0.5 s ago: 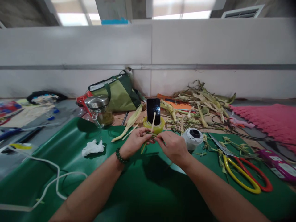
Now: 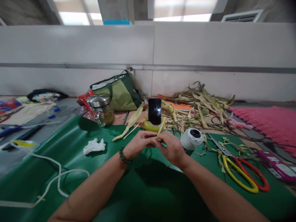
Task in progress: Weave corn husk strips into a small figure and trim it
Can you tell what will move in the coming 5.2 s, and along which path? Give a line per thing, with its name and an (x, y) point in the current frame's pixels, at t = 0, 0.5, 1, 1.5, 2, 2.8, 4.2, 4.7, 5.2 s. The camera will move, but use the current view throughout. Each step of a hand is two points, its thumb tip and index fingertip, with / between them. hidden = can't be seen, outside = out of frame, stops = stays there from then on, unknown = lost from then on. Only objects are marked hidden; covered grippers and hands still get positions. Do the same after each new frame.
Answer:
small woven corn husk figure: (157, 136) (157, 136) (157, 136) (156, 134) (152, 133) (155, 137) (157, 135) (156, 139) (156, 143)
left hand: (161, 141)/(163, 139) (160, 136)/(162, 139) (159, 142)/(162, 137) (161, 137)/(160, 136) (154, 132)/(152, 131) (156, 142)/(158, 142) (162, 138)/(158, 142) (154, 141)/(157, 140) (153, 143)/(155, 144)
right hand: (154, 141)/(153, 144) (156, 134)/(162, 139) (157, 132)/(161, 138) (157, 131)/(161, 138) (162, 138)/(155, 134) (158, 135)/(156, 134) (159, 135)/(158, 137) (159, 140)/(164, 145) (160, 143)/(162, 148)

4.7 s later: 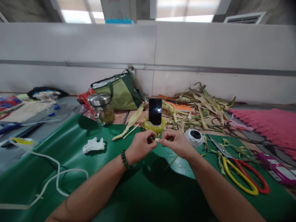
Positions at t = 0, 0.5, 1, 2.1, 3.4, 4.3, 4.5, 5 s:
left hand: (155, 141)/(157, 140) (153, 143)/(155, 144) (155, 139)/(155, 138) (167, 149)/(165, 142) (163, 142)/(163, 132) (162, 143)/(159, 144) (162, 139)/(158, 145) (166, 149)/(166, 150)
right hand: (160, 140)/(164, 145) (160, 143)/(162, 148) (157, 137)/(158, 141) (155, 132)/(163, 139) (162, 131)/(162, 131) (163, 133)/(164, 127) (162, 134)/(163, 130) (161, 134)/(163, 139)

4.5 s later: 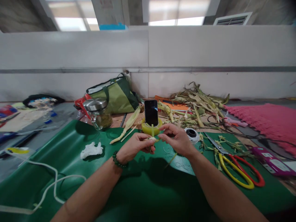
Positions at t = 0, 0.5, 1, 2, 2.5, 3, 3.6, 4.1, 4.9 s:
small woven corn husk figure: (153, 138) (158, 142) (149, 132) (147, 131) (149, 133) (148, 134) (149, 137) (151, 139) (150, 142)
left hand: (157, 140)/(155, 146) (163, 149)/(163, 151) (156, 134)/(153, 131) (153, 131)/(153, 131) (156, 137)/(153, 132) (156, 136)/(153, 139) (160, 139)/(155, 142) (159, 142)/(155, 142) (160, 146)/(159, 144)
right hand: (158, 135)/(159, 131) (157, 135)/(159, 140) (153, 138)/(154, 142) (142, 144)/(147, 149) (153, 136)/(159, 137) (156, 141)/(166, 149) (154, 143)/(163, 152) (156, 143)/(167, 151) (159, 135)/(171, 143)

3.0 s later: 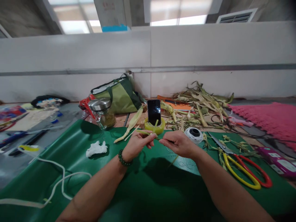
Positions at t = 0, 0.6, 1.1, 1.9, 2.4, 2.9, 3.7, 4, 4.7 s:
small woven corn husk figure: (152, 133) (152, 136) (154, 138) (154, 140) (150, 128) (155, 142) (154, 139) (155, 143) (162, 146)
left hand: (160, 135)/(157, 138) (163, 138)/(159, 141) (163, 140)/(159, 141) (164, 145)/(162, 143) (156, 132)/(156, 130) (159, 145)/(158, 149) (160, 145)/(161, 144) (159, 142)/(160, 147) (165, 151)/(166, 157)
right hand: (159, 140)/(169, 148) (158, 142)/(167, 151) (160, 142)/(171, 150) (163, 134)/(175, 142) (156, 138)/(162, 147) (161, 147)/(172, 151) (161, 141)/(163, 146) (161, 138)/(166, 142) (160, 138)/(168, 148)

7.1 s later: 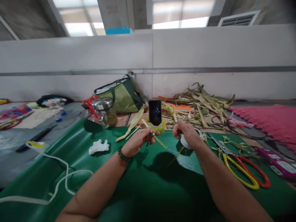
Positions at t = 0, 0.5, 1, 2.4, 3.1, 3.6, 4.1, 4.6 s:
small woven corn husk figure: (153, 134) (152, 136) (155, 136) (149, 135) (152, 131) (152, 131) (157, 138) (159, 137)
left hand: (154, 126)/(158, 137) (158, 133)/(154, 142) (165, 141)/(160, 147) (157, 133)/(153, 141) (158, 130)/(158, 129) (157, 133)/(156, 128) (159, 134)/(160, 129) (159, 137)/(164, 139)
right hand: (174, 121)/(173, 136) (157, 143)/(164, 151) (157, 143)/(166, 147) (157, 141)/(164, 149) (150, 140)/(155, 152) (156, 135)/(159, 146) (158, 138)/(163, 145) (163, 132)/(162, 135)

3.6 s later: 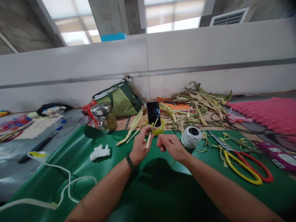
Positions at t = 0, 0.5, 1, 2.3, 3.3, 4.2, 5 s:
small woven corn husk figure: (151, 133) (157, 140) (158, 139) (158, 131) (159, 145) (159, 137) (158, 139)
left hand: (156, 135)/(155, 129) (158, 136)/(159, 130) (158, 139)/(163, 140) (138, 120)/(155, 128) (162, 148)/(161, 152) (160, 142)/(159, 144) (160, 138)/(161, 143)
right hand: (155, 136)/(159, 147) (158, 139)/(163, 146) (162, 133)/(161, 136) (165, 127)/(168, 128) (163, 148)/(159, 147) (163, 139)/(162, 136) (161, 138)/(161, 142)

